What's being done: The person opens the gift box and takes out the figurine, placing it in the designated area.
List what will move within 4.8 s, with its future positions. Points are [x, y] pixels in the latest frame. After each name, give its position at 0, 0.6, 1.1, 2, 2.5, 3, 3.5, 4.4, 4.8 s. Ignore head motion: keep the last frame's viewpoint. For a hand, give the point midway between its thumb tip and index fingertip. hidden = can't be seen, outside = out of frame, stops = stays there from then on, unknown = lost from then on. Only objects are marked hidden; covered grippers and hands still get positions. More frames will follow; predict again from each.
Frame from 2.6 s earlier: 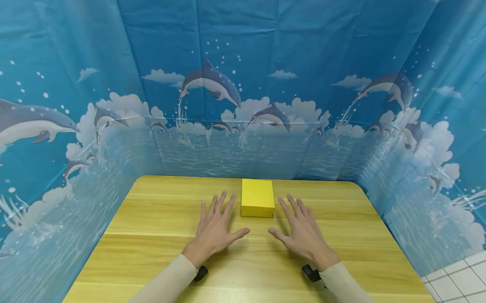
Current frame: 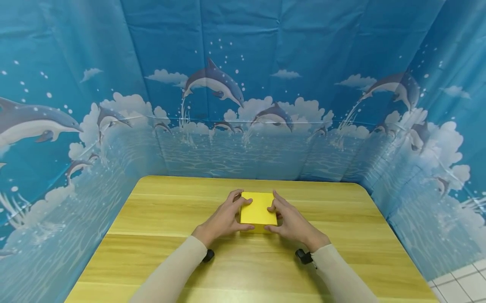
yellow gift box lid: [259, 210] [258, 217] [258, 222] [258, 235] [259, 243] [259, 243] [259, 241] [240, 221] [229, 217]
yellow gift box base: [259, 226] [258, 236] [257, 243] [259, 260] [260, 273] [256, 266] stops
left hand: [261, 214] [260, 222] [260, 228] [260, 242] [260, 249] [261, 249] [261, 246] [237, 212] [223, 206]
right hand: [276, 222] [276, 230] [276, 236] [276, 249] [275, 243] [274, 243] [274, 241] [260, 215] [251, 213]

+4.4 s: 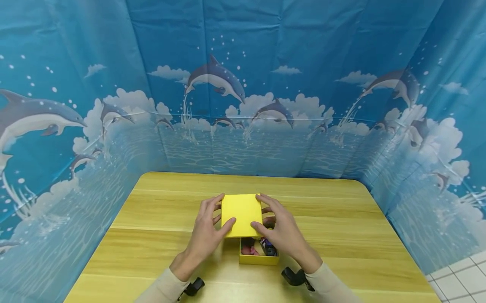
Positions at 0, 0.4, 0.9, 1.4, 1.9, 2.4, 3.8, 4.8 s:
yellow gift box lid: [241, 215] [230, 211] [216, 206] [211, 208] [208, 215] [207, 220] stops
left hand: [238, 206] [225, 200] [211, 202] [206, 211] [203, 224] [208, 224] [259, 237] [259, 238]
right hand: [261, 210] [252, 207] [239, 210] [232, 217] [228, 229] [232, 228] [258, 233] [258, 233]

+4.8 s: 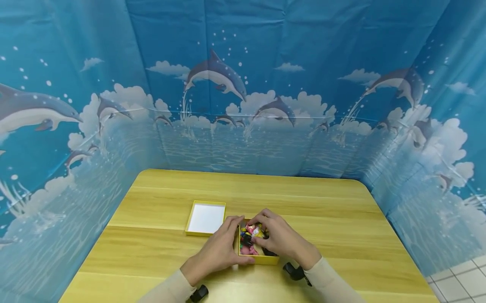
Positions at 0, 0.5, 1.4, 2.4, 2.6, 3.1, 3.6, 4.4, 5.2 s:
pink bear figurine: [255, 231] [256, 230] [258, 225] [269, 209] [274, 206] [281, 201] [282, 200] [284, 203] [285, 205]
right hand: [257, 233] [259, 233] [259, 225] [272, 210] [274, 204] [281, 201] [284, 201] [284, 206] [284, 207]

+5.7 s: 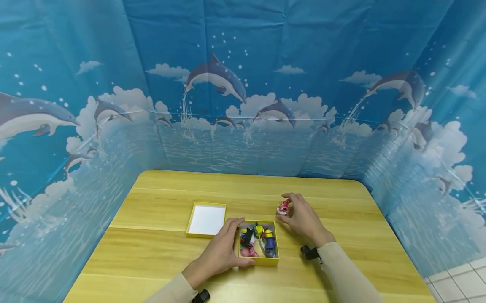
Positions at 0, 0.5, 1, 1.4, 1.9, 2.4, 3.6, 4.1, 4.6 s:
right hand: [287, 206] [291, 205] [288, 208] [278, 215] [266, 224] [257, 234] [254, 242] stops

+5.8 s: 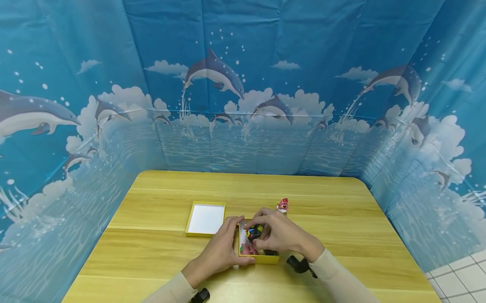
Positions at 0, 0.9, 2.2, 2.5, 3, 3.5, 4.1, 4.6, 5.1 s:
black and yellow figurine: [254, 233] [265, 229] [291, 220] [299, 217] [305, 214] [307, 210] [302, 206] stops
right hand: [258, 236] [262, 234] [292, 219] [302, 219] [309, 215] [310, 210] [305, 205] stops

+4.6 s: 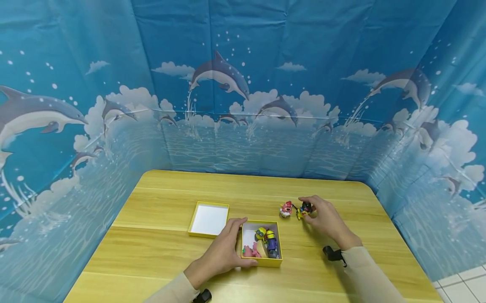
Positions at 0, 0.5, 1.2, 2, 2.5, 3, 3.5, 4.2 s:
right hand: [308, 207] [308, 208] [308, 207] [311, 206] [312, 206] [309, 207] [298, 213] [284, 224]

